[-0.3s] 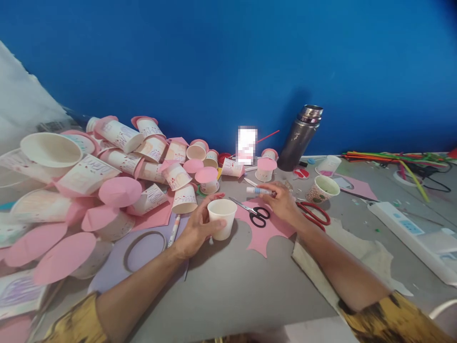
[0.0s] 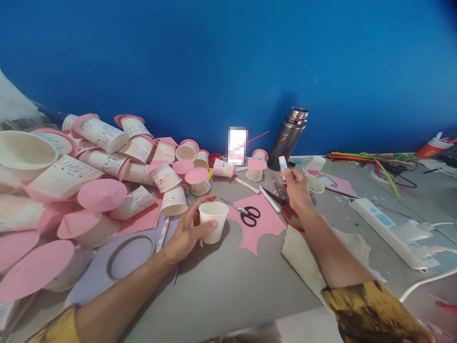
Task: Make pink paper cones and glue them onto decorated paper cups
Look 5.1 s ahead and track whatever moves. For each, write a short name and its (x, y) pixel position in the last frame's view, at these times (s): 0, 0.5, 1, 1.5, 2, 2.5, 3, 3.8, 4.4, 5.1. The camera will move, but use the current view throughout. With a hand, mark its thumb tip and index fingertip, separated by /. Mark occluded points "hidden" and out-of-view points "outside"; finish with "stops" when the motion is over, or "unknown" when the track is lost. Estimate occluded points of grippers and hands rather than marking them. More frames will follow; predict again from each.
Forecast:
plain white paper cup: (213, 222) (213, 221) (213, 222) (208, 219) (206, 216) (207, 216) (211, 223) (211, 222) (220, 229) (217, 228)
small white glue bottle: (283, 168) (277, 177) stops
white marker with purple end: (247, 186) (247, 186) (247, 186) (243, 187) (238, 191) (217, 205) (217, 213) (234, 203) (237, 201) (229, 217)
left hand: (218, 221)/(215, 197) (219, 219)/(215, 199) (220, 220)/(215, 199) (206, 206)/(215, 199) (200, 199)/(213, 201) (201, 200)/(214, 201) (204, 203)/(221, 208) (204, 203)/(221, 208) (219, 219)/(223, 206) (215, 211)/(217, 197)
right hand: (285, 168)/(278, 172) (273, 182)/(274, 181) (275, 185)/(276, 185) (252, 190)/(251, 191) (256, 187)/(255, 188) (257, 188)/(250, 189) (253, 201)/(248, 200) (255, 195)/(255, 196) (246, 202)/(243, 203) (237, 218)/(233, 224)

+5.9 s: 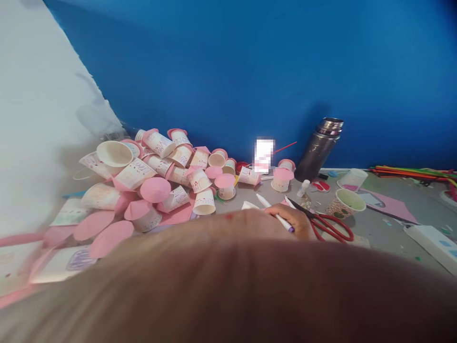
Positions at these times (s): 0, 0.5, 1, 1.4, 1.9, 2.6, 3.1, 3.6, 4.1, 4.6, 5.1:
plain white paper cup: hidden hidden (253, 219) (247, 218) (244, 220) (246, 215) (236, 220) (237, 220) (239, 221) (240, 223) (241, 225)
white marker with purple end: hidden hidden (277, 211) (277, 209) (291, 202) (270, 220) (287, 207) (287, 196) (291, 199) (293, 203) (288, 207)

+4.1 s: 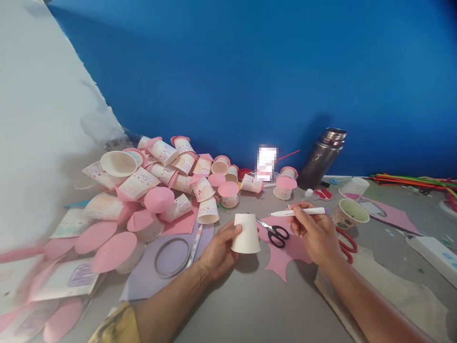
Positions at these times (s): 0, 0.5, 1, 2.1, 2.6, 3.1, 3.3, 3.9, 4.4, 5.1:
white marker with purple end: (298, 212) (300, 217) (296, 221) (284, 246) (284, 246) (285, 245) (284, 246) (285, 245) (290, 218) (286, 225)
right hand: (294, 206)/(292, 210) (291, 209)/(293, 215) (286, 219)/(287, 219) (274, 247)/(273, 247) (274, 247)/(272, 247) (274, 245)/(273, 246) (273, 246)/(272, 247) (274, 245)/(274, 247) (287, 220)/(279, 213) (305, 234)/(296, 235)

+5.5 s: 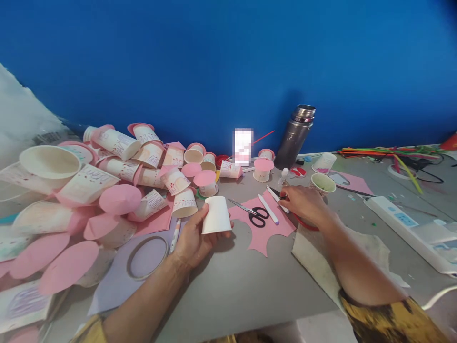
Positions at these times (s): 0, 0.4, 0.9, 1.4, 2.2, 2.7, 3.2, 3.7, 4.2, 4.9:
plain white paper cup: (216, 215) (220, 219) (221, 219) (221, 221) (221, 223) (221, 223) stops
white marker with light blue end: (277, 199) (273, 196) (269, 202) (255, 218) (244, 237) (245, 235) (243, 237) (239, 245) (240, 243) (240, 241)
left hand: (209, 204)/(224, 204) (214, 208)/(227, 208) (214, 207)/(229, 208) (214, 209)/(228, 211) (215, 209)/(227, 210) stops
right hand: (282, 200)/(285, 201) (282, 203)/(277, 197) (278, 203)/(264, 198) (262, 215)/(256, 215) (250, 236)/(246, 235) (250, 234)/(246, 232) (250, 236)/(246, 235) (247, 243)/(244, 241) (248, 241)/(243, 240) (248, 237)/(244, 237)

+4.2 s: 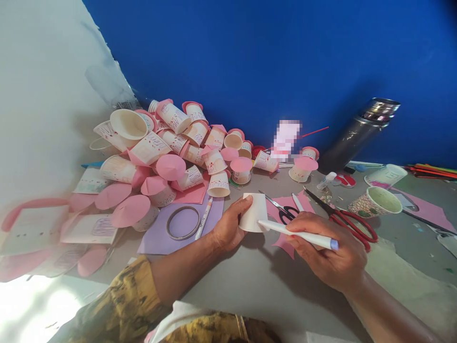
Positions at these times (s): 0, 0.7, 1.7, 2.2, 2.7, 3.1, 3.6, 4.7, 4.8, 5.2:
white marker with light blue end: (298, 233) (298, 231) (300, 235) (307, 235) (305, 234) (305, 236) (309, 239) (309, 235) (305, 235) (302, 239)
right hand: (290, 235)/(287, 232) (292, 231)/(288, 230) (294, 233)/(288, 232) (297, 232)/(294, 231) (296, 231)/(291, 231) (296, 232)/(294, 233) (299, 234)/(296, 237) (299, 230)/(296, 231) (296, 230)/(293, 233) (294, 235)/(289, 236)

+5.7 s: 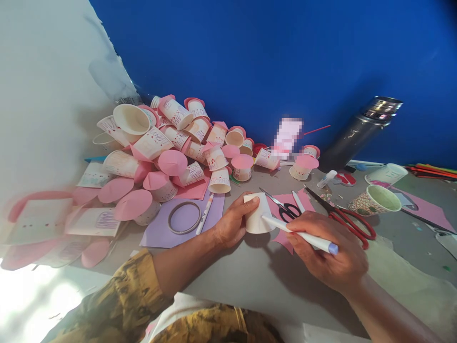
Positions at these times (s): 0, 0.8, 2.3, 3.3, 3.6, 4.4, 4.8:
white marker with light blue end: (300, 233) (298, 236) (306, 227) (312, 228) (312, 232) (300, 234) (297, 235)
right hand: (292, 229)/(287, 232) (289, 232)/(287, 234) (297, 222)/(296, 226) (304, 222)/(300, 227) (302, 224)/(300, 230) (293, 231)/(288, 235) (291, 231)/(286, 235)

